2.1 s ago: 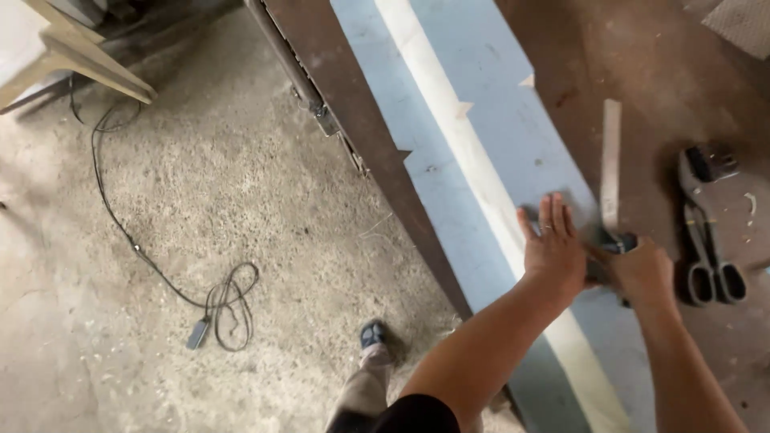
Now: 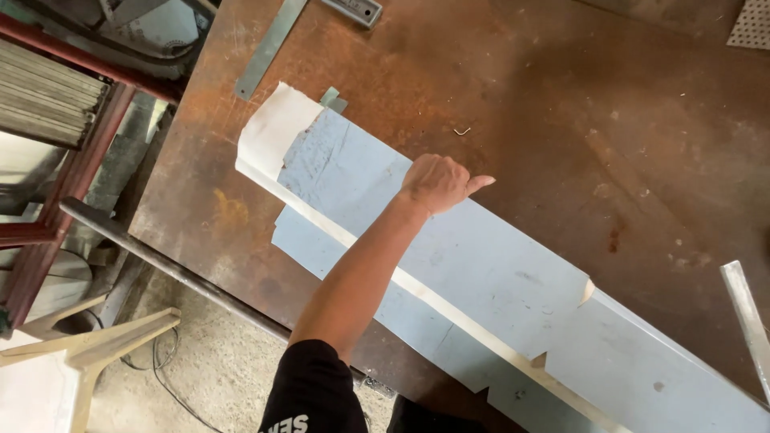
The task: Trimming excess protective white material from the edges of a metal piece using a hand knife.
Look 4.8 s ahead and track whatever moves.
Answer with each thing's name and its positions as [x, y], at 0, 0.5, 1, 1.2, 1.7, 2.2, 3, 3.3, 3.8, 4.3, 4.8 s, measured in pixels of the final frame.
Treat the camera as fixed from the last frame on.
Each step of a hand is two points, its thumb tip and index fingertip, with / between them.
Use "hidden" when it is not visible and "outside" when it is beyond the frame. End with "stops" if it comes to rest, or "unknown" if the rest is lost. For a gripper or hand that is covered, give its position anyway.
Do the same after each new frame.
long blue and brown sheet-metal piece with white fabric: [547, 331] [548, 329] [532, 328] [526, 324] [542, 333] [547, 328] [525, 311] [521, 310] [520, 300] [535, 298] [533, 316]
flat offset metal blade tool with dark handle: hidden hidden [729, 341] [723, 332] [555, 258] [565, 186] [485, 175] [455, 53] outside [478, 137] [595, 103]
left hand: [488, 180]/[450, 193] [490, 178]/[446, 194] [491, 223]/[440, 172] [514, 271]/[430, 209] [522, 278]/[428, 214] [528, 282]/[428, 222] [432, 211]/[352, 156] [403, 192]/[326, 136] [404, 188]/[328, 135] [407, 189]/[326, 134] [475, 239]/[389, 182]

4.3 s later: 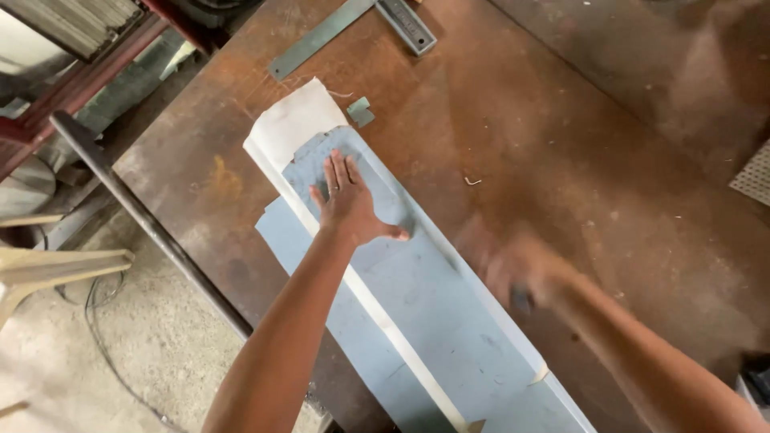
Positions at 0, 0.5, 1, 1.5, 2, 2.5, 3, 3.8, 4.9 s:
long blue and brown sheet-metal piece with white fabric: [493, 397] [485, 410] [485, 414] [486, 410] [489, 416] [490, 402] [501, 410] [462, 401] [459, 422]
flat offset metal blade tool with dark handle: [487, 223] [605, 227] [635, 252] [653, 315] [718, 194] [438, 242] [490, 189] outside outside
left hand: [402, 243]/[341, 163] [453, 312]/[387, 229] [461, 332]/[389, 246] [459, 325]/[384, 242] [421, 286]/[353, 204] [426, 283]/[363, 200] [438, 280]/[375, 199] outside/[501, 390] outside/[499, 399]
right hand: [480, 228]/[500, 267] [658, 312]/[654, 299] [642, 345]/[644, 350] [635, 398]/[642, 414] [665, 285]/[666, 287] [490, 270]/[506, 281] [513, 256]/[532, 247] outside outside

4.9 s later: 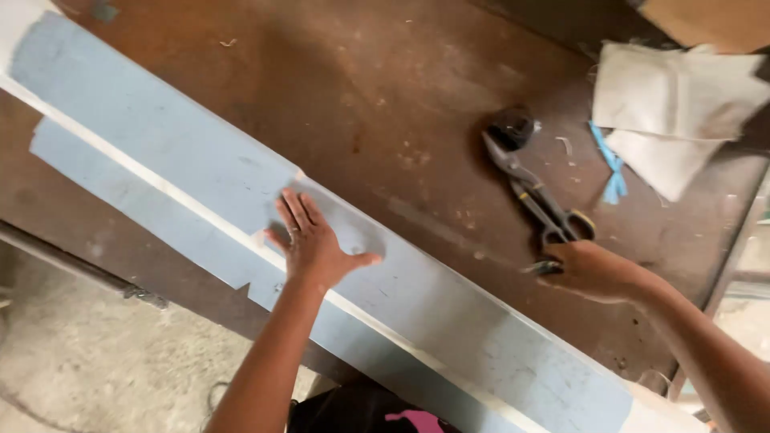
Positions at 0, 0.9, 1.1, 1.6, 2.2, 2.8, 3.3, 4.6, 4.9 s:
long blue and brown sheet-metal piece with white fabric: [274, 216] [301, 224] [315, 234] [319, 237] [335, 240] [339, 229] [321, 225] [356, 196] [326, 224]
flat offset metal blade tool with dark handle: [493, 253] [710, 256] [609, 271] [581, 326] [690, 324] [768, 288] [601, 329] [614, 227] [614, 227]
left hand: [390, 259]/[311, 199] [540, 375]/[460, 296] [554, 385]/[472, 302] [546, 389]/[479, 314] [568, 384]/[486, 313] [622, 389]/[538, 324] [619, 392]/[548, 330] outside/[240, 419] [223, 282]/[216, 257]
right hand: [555, 292]/[552, 291] [736, 324]/[734, 336] [642, 342]/[644, 349] [651, 370]/[636, 360] outside/[768, 369] outside [698, 366]/[691, 363] [533, 335]/[557, 311] [506, 300]/[528, 285]

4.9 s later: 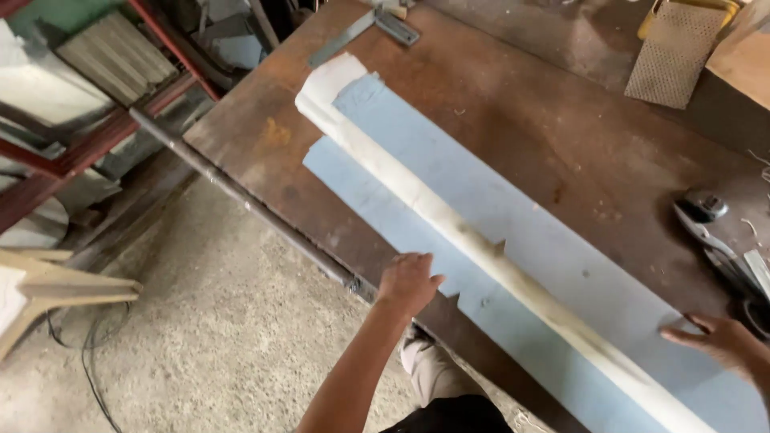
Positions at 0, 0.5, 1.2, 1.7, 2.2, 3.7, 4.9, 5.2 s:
long blue and brown sheet-metal piece with white fabric: [505, 247] [507, 265] [476, 279] [451, 284] [429, 286] [430, 268] [532, 128] [524, 125]
left hand: [443, 275]/[426, 256] [464, 184]/[471, 156] [383, 227]/[384, 222] [376, 223]/[379, 229] [413, 224]/[406, 214] [428, 186]/[420, 174] [523, 65]/[508, 52] [506, 93]/[500, 78]
right hand: [665, 338]/[678, 329] [664, 338]/[676, 332] [584, 432]/outside [579, 411]/[565, 414] [508, 395]/[508, 386] [487, 356]/[476, 358] [597, 176]/[606, 174] [594, 213]/[609, 208]

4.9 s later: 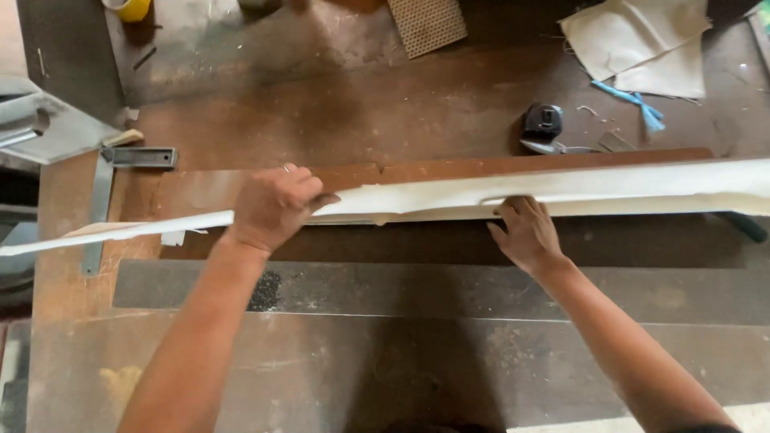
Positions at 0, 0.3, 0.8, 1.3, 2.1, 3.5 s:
long blue and brown sheet-metal piece with white fabric: [391, 201] [380, 200] [377, 175] [377, 175] [377, 175] [369, 274]
long dark steel bar: [451, 292] [444, 286] [437, 297] [426, 314] outside outside
left hand: [335, 200]/[306, 201] [339, 210]/[319, 201] [318, 239]/[272, 222] [300, 322]/[310, 284] outside/[293, 414] [173, 289]/[183, 289]
right hand: [493, 225]/[499, 215] [522, 275]/[533, 263] [538, 321]/[520, 264] [535, 335]/[515, 280] outside/[507, 377] [517, 290]/[524, 302]

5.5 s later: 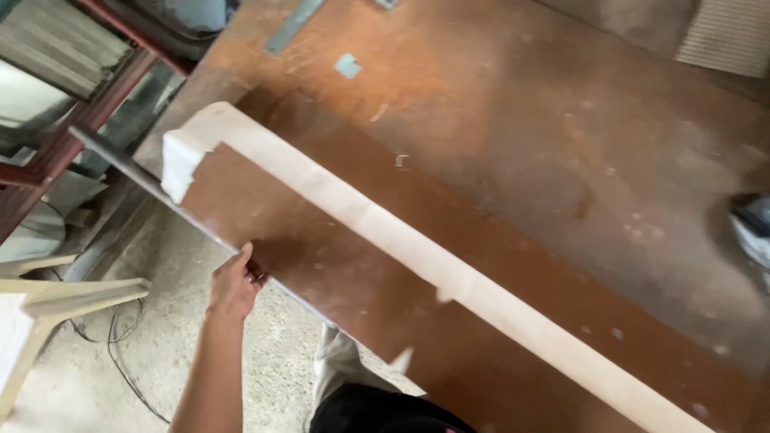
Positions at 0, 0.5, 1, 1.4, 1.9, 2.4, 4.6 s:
long blue and brown sheet-metal piece with white fabric: [451, 289] [490, 314] [461, 344] [386, 320] [473, 325] [442, 307] [514, 313]
flat offset metal blade tool with dark handle: hidden hidden outside outside [311, 310] [305, 323] [404, 355]
left hand: [248, 242]/[252, 251] [237, 219]/[229, 232] [214, 223]/[217, 240] [176, 224]/[169, 216] [284, 272]/[326, 261] [296, 281]/[331, 267] [313, 245]/[323, 260]

